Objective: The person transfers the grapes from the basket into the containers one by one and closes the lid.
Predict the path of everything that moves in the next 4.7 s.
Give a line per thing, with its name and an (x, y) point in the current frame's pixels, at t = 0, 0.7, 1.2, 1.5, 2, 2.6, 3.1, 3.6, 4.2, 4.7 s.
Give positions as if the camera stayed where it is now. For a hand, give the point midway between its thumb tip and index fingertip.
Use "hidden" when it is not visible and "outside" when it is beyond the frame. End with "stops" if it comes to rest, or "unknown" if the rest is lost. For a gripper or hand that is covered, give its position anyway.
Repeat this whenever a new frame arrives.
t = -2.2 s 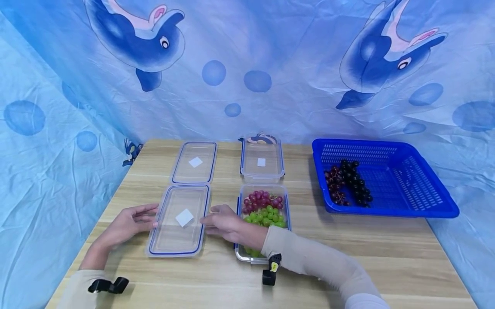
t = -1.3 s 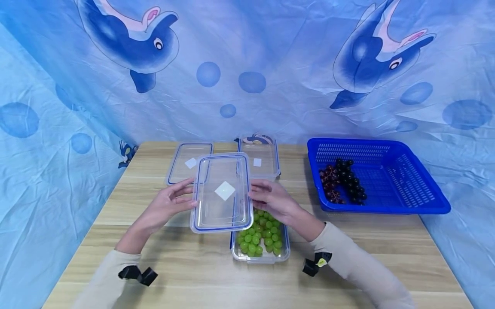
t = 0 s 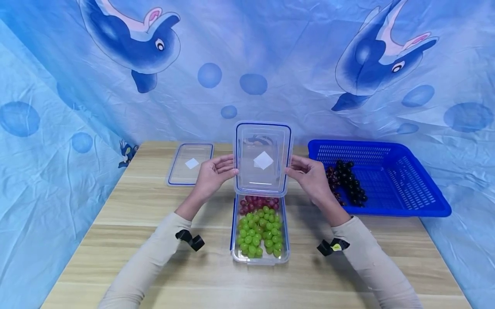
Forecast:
large clear plastic lid with blue seal: (262, 159) (265, 184) (262, 193) (261, 197) (260, 203) (261, 212) (260, 218) stops
left hand: (231, 164) (232, 179) (229, 185) (229, 188) (230, 196) (232, 207) (231, 214) (231, 217) stops
right hand: (281, 163) (287, 184) (286, 186) (285, 185) (279, 194) (278, 204) (277, 209) (276, 212) stops

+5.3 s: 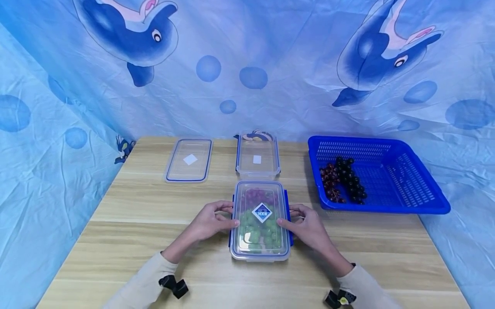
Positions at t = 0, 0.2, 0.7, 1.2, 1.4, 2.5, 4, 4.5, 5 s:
left hand: (232, 216) (232, 216) (232, 215) (226, 209) (229, 213) (235, 216) (232, 172) (240, 162) (240, 164)
right hand: (279, 215) (277, 217) (278, 217) (278, 215) (278, 215) (278, 217) (287, 206) (304, 184) (343, 160)

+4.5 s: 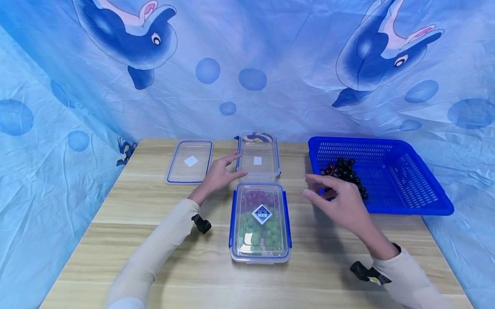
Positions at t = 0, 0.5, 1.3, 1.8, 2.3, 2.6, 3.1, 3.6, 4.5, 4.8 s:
bunch of black grapes: (349, 173) (349, 173) (349, 173) (349, 173) (351, 179) (351, 179) (352, 178) (358, 173) (346, 155) (332, 148)
right hand: (303, 185) (342, 161) (352, 171) (351, 177) (348, 178) (350, 178) (349, 178) (355, 172) (345, 152) (331, 145)

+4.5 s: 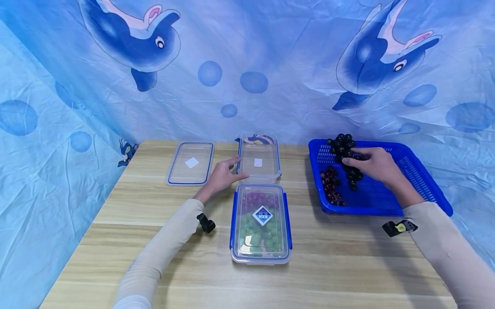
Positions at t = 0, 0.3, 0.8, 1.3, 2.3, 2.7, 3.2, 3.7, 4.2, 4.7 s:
bunch of black grapes: (346, 157) (332, 149) (302, 144) (275, 143) (253, 150) (252, 152) stops
right hand: (345, 154) (332, 147) (300, 137) (271, 135) (249, 145) (248, 153) (249, 159) (250, 161) (266, 145) (307, 142)

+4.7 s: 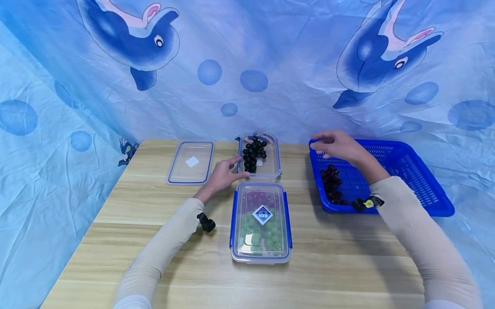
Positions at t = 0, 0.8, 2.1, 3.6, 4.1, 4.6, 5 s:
bunch of dark red grapes: (332, 184) (332, 184) (332, 184) (332, 184) (331, 183) (329, 175) (334, 158)
right hand: (308, 141) (329, 173) (332, 173) (326, 178) (327, 176) (332, 165) (341, 151)

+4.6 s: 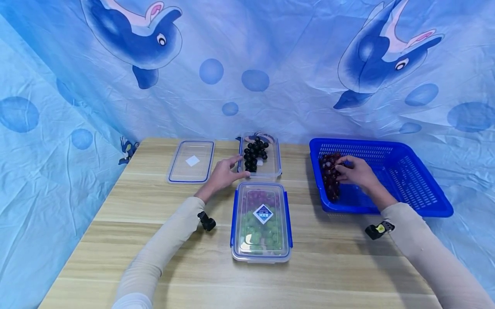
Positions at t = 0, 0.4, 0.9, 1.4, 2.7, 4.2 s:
bunch of dark red grapes: (331, 174) (336, 157) (324, 133) (289, 134) (268, 150) (267, 153)
right hand: (333, 165) (342, 151) (330, 126) (292, 125) (269, 139) (269, 146)

